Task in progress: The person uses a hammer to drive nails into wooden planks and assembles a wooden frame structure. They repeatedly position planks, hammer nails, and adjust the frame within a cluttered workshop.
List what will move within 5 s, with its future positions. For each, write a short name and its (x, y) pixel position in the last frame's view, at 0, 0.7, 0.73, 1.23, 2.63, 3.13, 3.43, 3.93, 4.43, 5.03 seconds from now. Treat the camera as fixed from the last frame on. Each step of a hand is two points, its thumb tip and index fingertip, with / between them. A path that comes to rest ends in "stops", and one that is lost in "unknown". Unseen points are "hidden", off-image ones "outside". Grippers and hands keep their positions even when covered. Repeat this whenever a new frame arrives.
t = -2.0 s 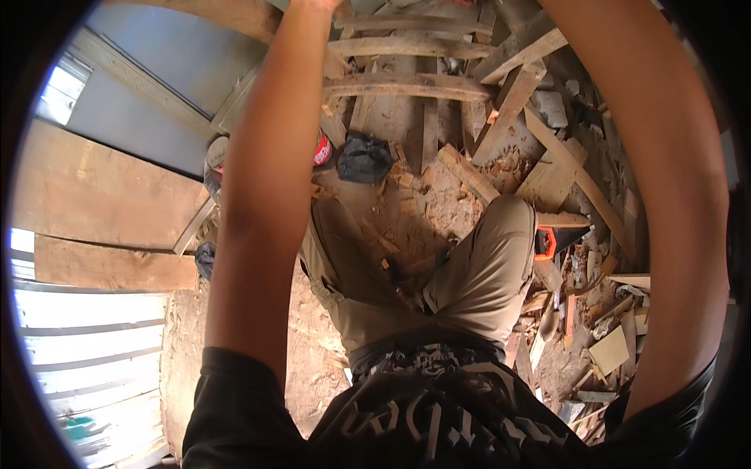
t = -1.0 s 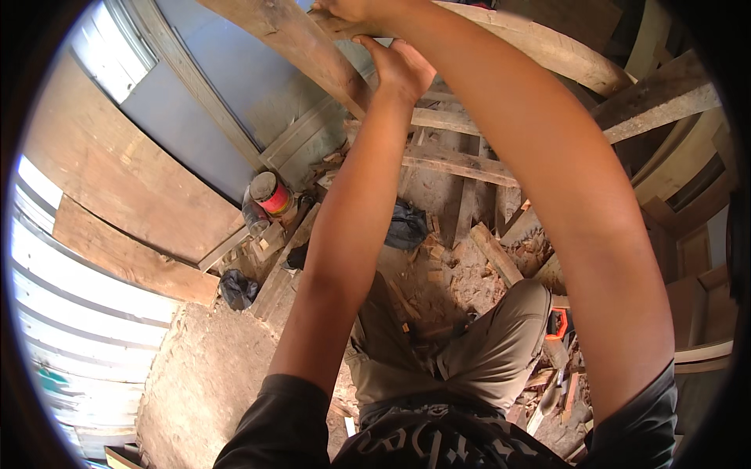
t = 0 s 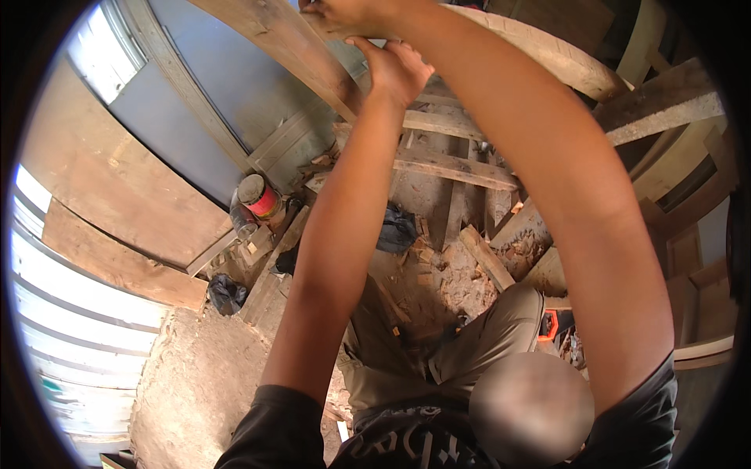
long wooden plank: (487, 26) (478, 52) (475, 51) (487, 47) (470, 48) (471, 49) (472, 48) (477, 52) (480, 53) (470, 50)
left hand: (348, 35)/(406, 21) (347, 52)/(410, 42) stops
right hand: (323, 8)/(315, 7) (308, 29)/(303, 32) (310, 29)/(304, 32) (317, 18)/(310, 21) (318, 18)/(311, 19) stops

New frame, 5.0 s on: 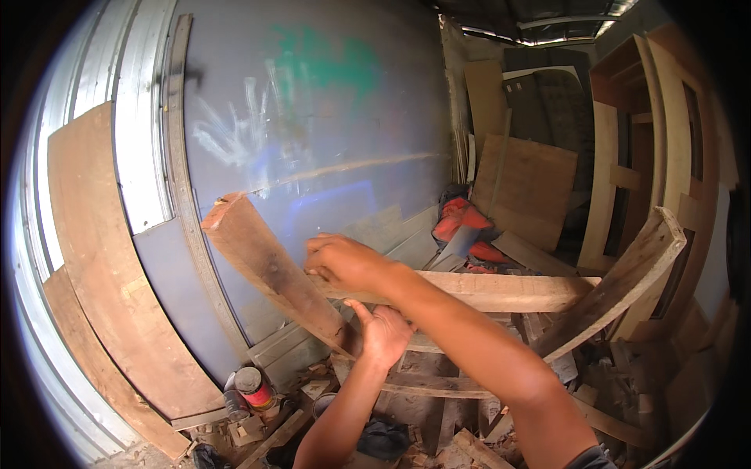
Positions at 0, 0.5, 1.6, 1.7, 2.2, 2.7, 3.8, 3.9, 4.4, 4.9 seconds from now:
long wooden plank: (453, 290) (458, 288) (456, 288) (459, 287) (454, 289) (454, 285) (432, 318) (430, 324) (438, 316) (442, 327)
left hand: (351, 298)/(405, 280) (349, 298)/(402, 280) (348, 298)/(403, 280) (350, 298)/(403, 282) (348, 298)/(401, 284) (347, 298)/(395, 267) (353, 314)/(397, 307) (360, 316)/(396, 314) (369, 316)/(404, 311) (370, 324)/(401, 320)
right hand: (327, 267)/(322, 268) (334, 270)/(328, 273) (328, 264)/(320, 264) (321, 267)/(313, 265) (322, 269)/(318, 271) (510, 246)/(506, 242) (535, 288)/(534, 279) (534, 291)/(534, 284) (533, 285)/(532, 280) (526, 293)/(526, 295)

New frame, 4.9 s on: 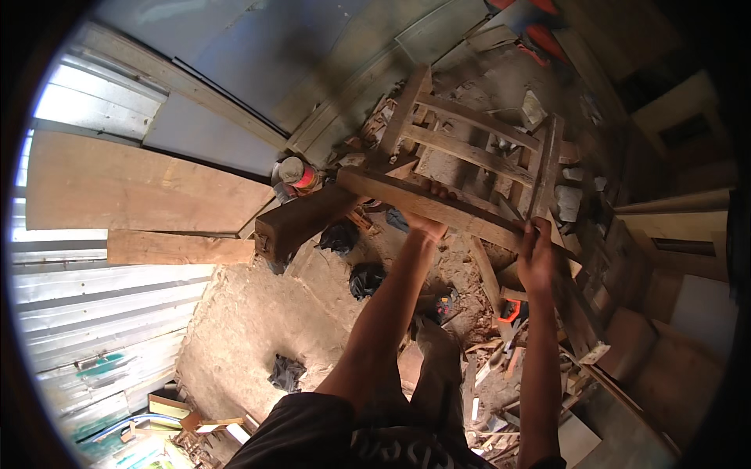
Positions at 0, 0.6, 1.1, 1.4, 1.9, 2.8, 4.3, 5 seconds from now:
left hand: (398, 185)/(425, 185) (398, 184)/(411, 189) (408, 182)/(413, 192) (407, 182)/(411, 190) (404, 181)/(408, 191) (401, 181)/(407, 191) (404, 183)/(410, 192) (403, 170)/(430, 169)
right hand: (528, 227)/(530, 221) (591, 261)/(588, 261) (563, 271)/(566, 271) (573, 276)/(578, 279) (583, 279)/(585, 282) (576, 269)/(578, 272) (606, 313)/(610, 316) (495, 360)/(497, 354)

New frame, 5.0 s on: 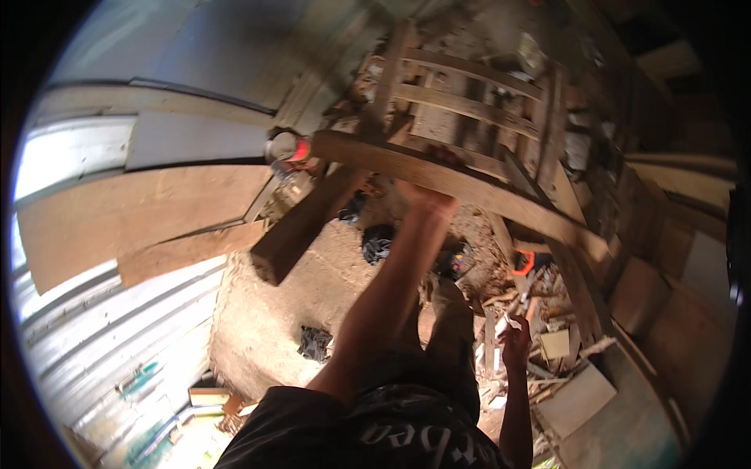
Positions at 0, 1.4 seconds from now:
left hand: (393, 154)/(422, 153) (389, 173)/(419, 160)
right hand: (509, 326)/(510, 319) (551, 221)/(547, 206)

